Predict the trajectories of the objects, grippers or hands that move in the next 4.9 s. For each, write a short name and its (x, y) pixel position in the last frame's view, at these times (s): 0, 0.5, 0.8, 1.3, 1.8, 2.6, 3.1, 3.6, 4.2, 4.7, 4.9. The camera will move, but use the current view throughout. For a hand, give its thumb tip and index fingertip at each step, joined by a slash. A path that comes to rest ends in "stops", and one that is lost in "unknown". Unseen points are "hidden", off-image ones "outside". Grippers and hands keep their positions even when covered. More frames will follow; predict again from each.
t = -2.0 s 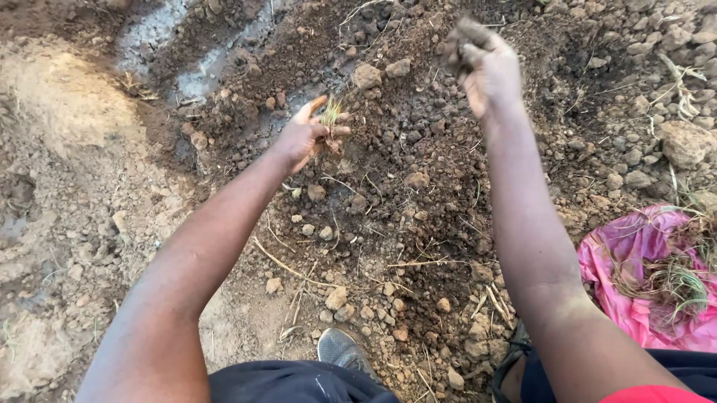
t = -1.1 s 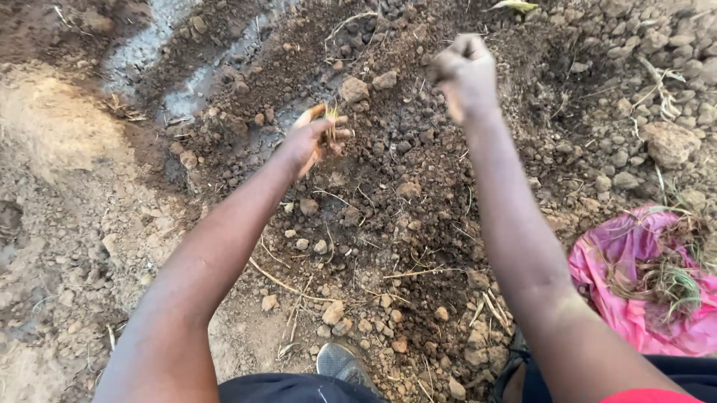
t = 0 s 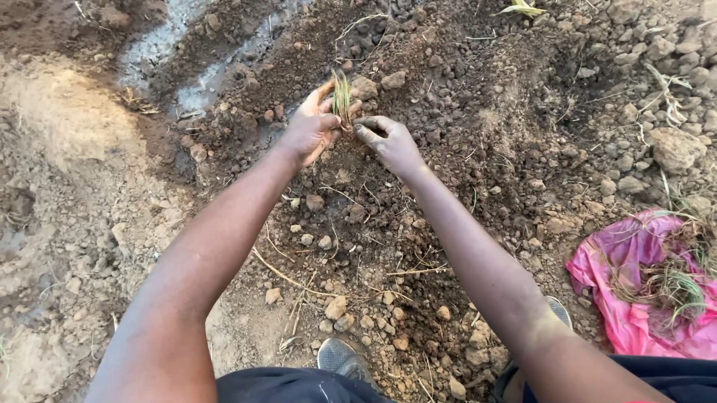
bunch of seedlings: (342, 103) (354, 110) (357, 100) (359, 90) (355, 94) (302, 115) (358, 98) (375, 103) (376, 117) (377, 125) (382, 129)
single thin seedling: hidden hidden hidden hidden hidden (423, 67) (393, 103) (394, 108) (395, 116) (397, 121) (400, 124)
left hand: (337, 122)/(333, 80) (337, 120)/(340, 91) (339, 112)/(348, 83) (345, 113)/(348, 83) (344, 90)/(341, 75) (313, 111)/(306, 109) (378, 97)/(372, 96) (394, 112)/(390, 106) (392, 130)/(384, 122) (390, 139)/(384, 131) (393, 142)/(386, 135)
right hand: (360, 130)/(356, 123) (366, 118)/(360, 112) (376, 106)/(373, 99) (368, 109)/(373, 104) (382, 99)/(381, 96) (433, 75)/(436, 69) (390, 115)/(391, 109) (405, 125)/(401, 118) (396, 165)/(390, 144) (395, 171)/(400, 159) (399, 172)/(403, 156)

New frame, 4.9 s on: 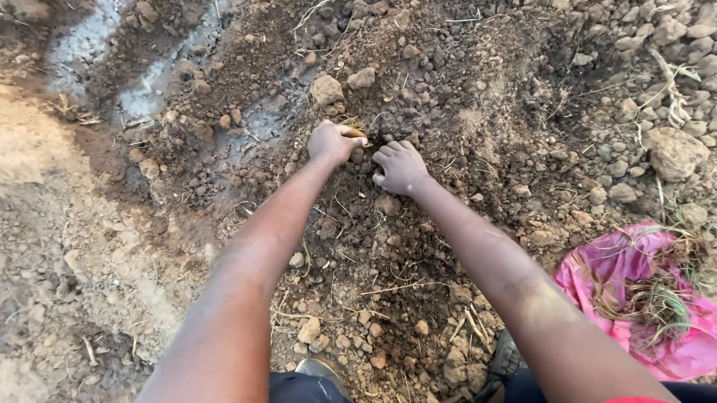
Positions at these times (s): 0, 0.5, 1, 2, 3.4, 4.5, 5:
bunch of seedlings: (353, 130) (358, 130) (357, 131) (358, 133) (355, 129) (347, 126) (329, 109)
left hand: (365, 144)/(358, 136) (371, 142)/(364, 139) (369, 141)/(365, 138) (372, 147)/(364, 142) (368, 144)/(363, 142) (355, 138)/(351, 129) (324, 113)/(322, 104)
right hand: (374, 178)/(378, 158) (387, 159)/(391, 134) (373, 167)/(378, 147) (373, 155)/(371, 147) (375, 164)/(387, 140) (377, 159)/(384, 137) (357, 141)/(371, 136)

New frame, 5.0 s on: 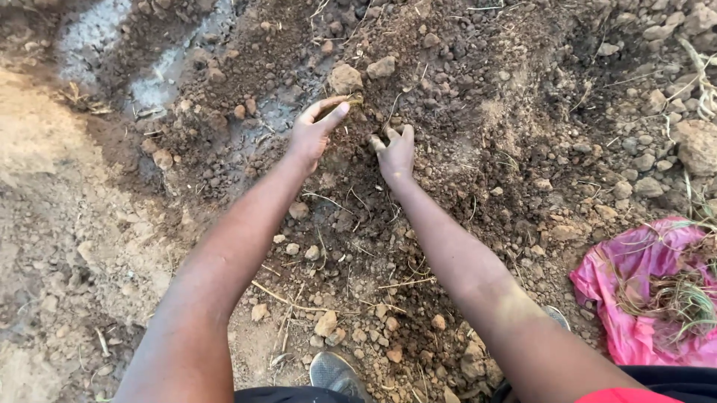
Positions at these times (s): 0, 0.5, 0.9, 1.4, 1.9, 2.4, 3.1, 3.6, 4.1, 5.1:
bunch of seedlings: (350, 104) (341, 116) (324, 109) (322, 102) (352, 85) (375, 76) (382, 81) stops
left hand: (345, 109)/(342, 99) (340, 118)/(336, 110) (336, 114)/(332, 102) (327, 105)/(325, 95) (335, 63)/(347, 53) (375, 96)/(359, 52) (374, 103)/(359, 58) (387, 109)/(366, 65) (386, 101)/(369, 65) (386, 96)/(367, 64)
right hand: (374, 137)/(388, 132) (372, 146)/(381, 143) (377, 154)/(392, 134) (379, 142)/(384, 139) (418, 114)/(411, 123) (427, 96)/(419, 89) (402, 97)/(396, 92) (411, 93)/(405, 83) (422, 99)/(420, 93) (416, 97)/(409, 94)

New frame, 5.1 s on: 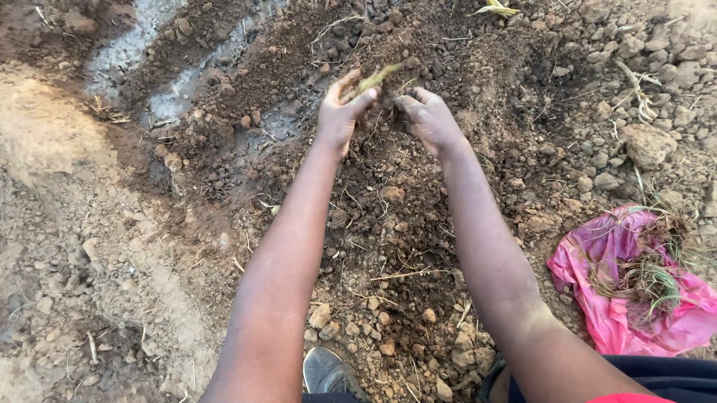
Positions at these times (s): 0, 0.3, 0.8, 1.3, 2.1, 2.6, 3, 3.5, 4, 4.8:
bunch of seedlings: (371, 87) (348, 103) (387, 84) (388, 74) (383, 79) (388, 91) (388, 97) (393, 98) stops
single thin seedling: (399, 101) (414, 86) (418, 80) (412, 75) (405, 70) (416, 86) stops
left hand: (376, 96)/(360, 72) (351, 91)/(339, 72) (410, 93)/(408, 86) (407, 84)/(404, 79) (401, 84)/(394, 80) (404, 97)/(397, 93) (405, 106)/(400, 102) (408, 111)/(404, 106) stops
right hand: (402, 97)/(396, 95) (416, 94)/(412, 94) (416, 103)/(418, 92) (466, 98)/(458, 88) (406, 122)/(404, 104) (411, 133)/(416, 122) (424, 123)/(445, 97) (421, 119)/(427, 110) (412, 120)/(414, 114) (412, 117)/(414, 113)

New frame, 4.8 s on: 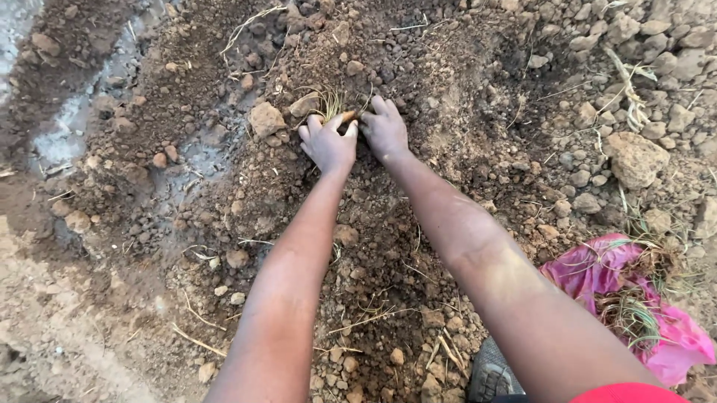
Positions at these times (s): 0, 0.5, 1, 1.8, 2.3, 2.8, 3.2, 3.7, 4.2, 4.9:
bunch of seedlings: (334, 111) (280, 93) (254, 113) (253, 101) (223, 125) (252, 125) (244, 102) (245, 109) (136, 108) outside
single thin seedling: hidden hidden hidden hidden hidden hidden hidden (280, 109) (249, 93) (154, 10)
left hand: (357, 127)/(350, 119) (295, 95)/(279, 79) (263, 109)/(250, 95) (236, 99)/(244, 85) (243, 121)/(207, 104) (263, 128)/(258, 124) (258, 105)/(252, 98) (256, 112)/(249, 101) (113, 79)/(131, 64) outside
right hand: (362, 125)/(363, 120) (348, 125)/(365, 106) (351, 125)/(357, 115) (358, 130)/(364, 124) (361, 127)/(369, 129) (408, 110)/(407, 96) (453, 71)/(442, 78) (292, 119)/(291, 89) (264, 109)/(263, 102) (156, 39)/(174, 45)

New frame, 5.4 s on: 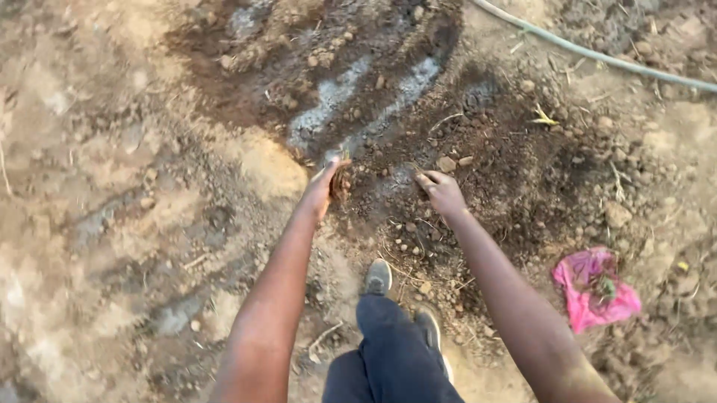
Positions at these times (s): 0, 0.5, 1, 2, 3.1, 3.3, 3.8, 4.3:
bunch of seedlings: (339, 174) (338, 170) (364, 162) (388, 168) (348, 215) (348, 223) stops
single thin seedling: (416, 170) (376, 171) (379, 164) hidden hidden hidden hidden hidden
left hand: (334, 160)/(348, 163) (350, 182)/(349, 174) (370, 180)/(368, 174) (388, 177)/(388, 175) (351, 222)/(349, 219) (352, 230)/(349, 226) (349, 231)/(345, 228) (346, 230)/(342, 227)
right hand: (420, 176)/(414, 178) (379, 177)/(375, 180) (382, 172)/(380, 173) (437, 162)/(444, 159) (366, 253)/(360, 241) (359, 255)/(358, 239) (351, 253)/(353, 239) (346, 247)/(352, 233)

